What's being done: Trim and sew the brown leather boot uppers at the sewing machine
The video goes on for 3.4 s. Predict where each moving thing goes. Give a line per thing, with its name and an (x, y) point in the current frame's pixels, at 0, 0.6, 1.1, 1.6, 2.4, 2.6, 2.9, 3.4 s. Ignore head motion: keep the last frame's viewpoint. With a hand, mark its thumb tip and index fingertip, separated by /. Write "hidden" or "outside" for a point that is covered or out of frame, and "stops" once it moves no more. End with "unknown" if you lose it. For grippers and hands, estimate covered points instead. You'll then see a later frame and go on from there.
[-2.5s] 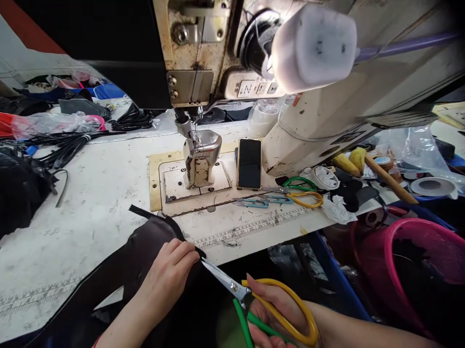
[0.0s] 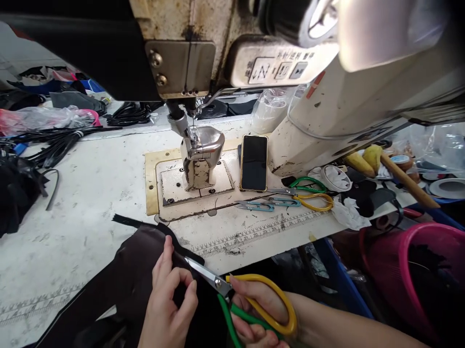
scissors with green and yellow handles: (236, 295) (237, 296) (251, 304) (277, 321) (136, 279) (150, 274) (140, 271) (127, 275)
brown leather boot upper: (131, 282) (114, 289) (67, 272) outside outside outside outside outside
left hand: (187, 282)/(188, 291) (167, 266)/(179, 243) unknown
right hand: (230, 271)/(250, 334) (228, 282)/(251, 340) unknown

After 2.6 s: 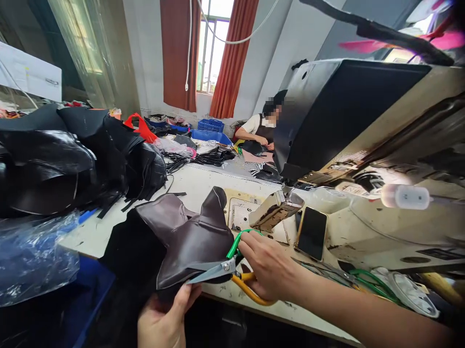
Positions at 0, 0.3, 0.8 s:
scissors with green and yellow handles: (234, 267) (228, 261) (227, 256)
left hand: (188, 279)/(182, 275) (189, 274)/(185, 272) (197, 270)/(190, 271)
right hand: (250, 272)/(245, 260) (249, 262)/(240, 255) (242, 243)/(239, 251)

